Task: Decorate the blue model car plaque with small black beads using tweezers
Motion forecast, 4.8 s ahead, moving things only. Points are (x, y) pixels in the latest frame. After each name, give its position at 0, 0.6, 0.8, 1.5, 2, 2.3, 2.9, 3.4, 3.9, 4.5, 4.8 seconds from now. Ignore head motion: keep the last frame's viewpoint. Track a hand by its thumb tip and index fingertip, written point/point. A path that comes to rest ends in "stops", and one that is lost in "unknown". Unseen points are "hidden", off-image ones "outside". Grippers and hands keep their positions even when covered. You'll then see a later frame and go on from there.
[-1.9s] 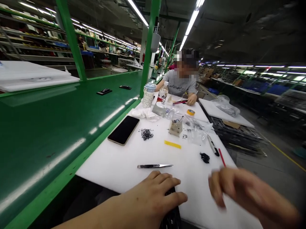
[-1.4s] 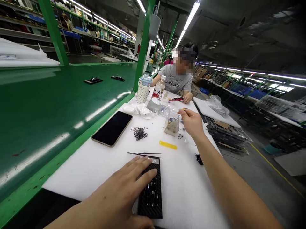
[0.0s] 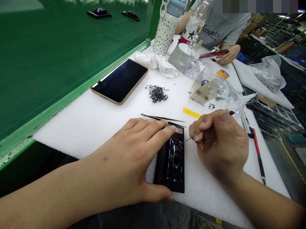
blue model car on black plaque: (171, 159) (173, 158) (173, 158) (173, 159) (173, 160) (174, 160) (176, 158) (174, 155) (175, 154) (183, 156) (181, 156)
metal tweezers: (163, 119) (163, 119) (163, 119) (163, 119) (163, 119) (161, 117) (165, 115) (303, 134) (286, 160) (286, 158) (283, 153)
thin glue needle with black end: (206, 129) (213, 131) (212, 132) (235, 65) (218, 75) (224, 77) stops
left hand: (170, 194)/(176, 131) (167, 191)/(177, 132) (167, 191)/(176, 132) (165, 190)/(174, 131) (167, 193)/(172, 131) (165, 190)/(176, 131) (164, 188)/(177, 132) (160, 184)/(175, 133) (151, 175)/(173, 128) (166, 174)/(180, 132) (165, 174)/(178, 131)
right hand: (221, 110)/(204, 129) (224, 113)/(206, 136) (221, 114)/(205, 136) (260, 34)/(237, 59) (219, 70)/(223, 70) (172, 117)/(170, 116) (179, 120)/(172, 119) (259, 141)/(263, 133) (250, 147)/(252, 144) (250, 143)/(251, 144) (250, 141)/(249, 142)

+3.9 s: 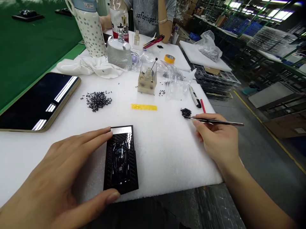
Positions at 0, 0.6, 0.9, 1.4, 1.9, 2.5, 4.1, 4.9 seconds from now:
blue model car on black plaque: (121, 159) (119, 162) (119, 162) (115, 165) (114, 167) (111, 168) (82, 184) (82, 184)
metal tweezers: (215, 121) (214, 119) (212, 116) (213, 117) (214, 118) (205, 110) (122, 160) (170, 133)
tiny black bead: hidden hidden hidden hidden hidden hidden (63, 139) (139, 99)
left hand: (108, 190)/(110, 136) (116, 183)/(115, 138) (117, 183)/(115, 137) (119, 186)/(116, 138) (119, 186)/(115, 138) (117, 186)/(114, 139) (63, 138)/(58, 156) (64, 147)/(74, 161)
right hand: (194, 120)/(196, 116) (192, 117)/(195, 116) (192, 115)/(194, 115) (193, 115)/(195, 114) (193, 115)/(196, 115) (188, 110)/(191, 108) (95, 151)/(62, 157) (154, 121)/(143, 116)

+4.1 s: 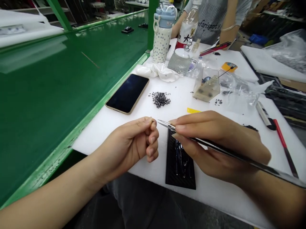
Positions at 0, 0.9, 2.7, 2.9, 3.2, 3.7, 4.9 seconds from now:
blue model car on black plaque: (181, 159) (181, 159) (186, 153) (185, 153) (186, 153) (186, 153) (183, 151)
metal tweezers: (229, 153) (257, 146) (203, 155) (202, 155) (202, 155) (201, 155) (240, 162)
tiny black bead: (156, 121) (211, 103) (192, 142) (191, 143) (191, 142) (191, 143) hidden
left hand: (153, 120)/(154, 132) (161, 127)/(161, 139) (187, 198)/(182, 124) (187, 195)/(181, 122) (188, 198)/(179, 124) (190, 199)/(180, 124) (183, 192)/(181, 129)
right hand: (179, 137)/(176, 134) (221, 127)/(219, 120) (224, 180)/(207, 167) (225, 181)/(207, 166) (223, 182)/(207, 166) (219, 181)/(206, 166) (223, 172)/(226, 158)

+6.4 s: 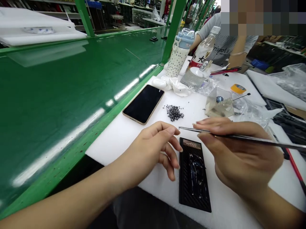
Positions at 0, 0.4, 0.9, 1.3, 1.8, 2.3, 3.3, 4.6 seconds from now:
metal tweezers: (239, 137) (244, 149) (228, 125) (223, 127) (224, 128) (222, 129) hidden (275, 150)
tiny black bead: (179, 128) (176, 135) (181, 144) (183, 147) (183, 149) (183, 151) hidden (207, 138)
left hand: (177, 126)/(180, 134) (175, 132)/(179, 145) (182, 140)/(178, 154) (184, 144)/(178, 159) (184, 148)/(177, 163) (184, 148)/(179, 161) (179, 140)/(175, 153) (185, 149)/(181, 157)
right hand: (200, 136)/(213, 131) (192, 146)/(205, 141) (199, 132)/(204, 126) (197, 133)/(204, 130) (197, 135)/(204, 131) (196, 137)/(204, 133) unknown

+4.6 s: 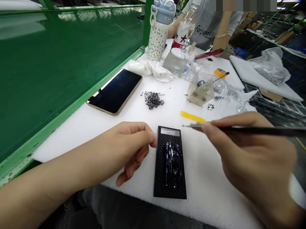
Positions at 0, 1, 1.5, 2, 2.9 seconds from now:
metal tweezers: (246, 130) (211, 171) (213, 172) (216, 173) (221, 151)
tiny black bead: (183, 125) (167, 155) (167, 155) (167, 155) hidden
left hand: (158, 140)/(154, 149) (164, 155)/(161, 168) (163, 154)/(162, 167) stops
right hand: (203, 126)/(210, 126) (191, 163)/(196, 160) (187, 165)/(193, 159) (186, 166)/(192, 162) (204, 140)/(210, 145)

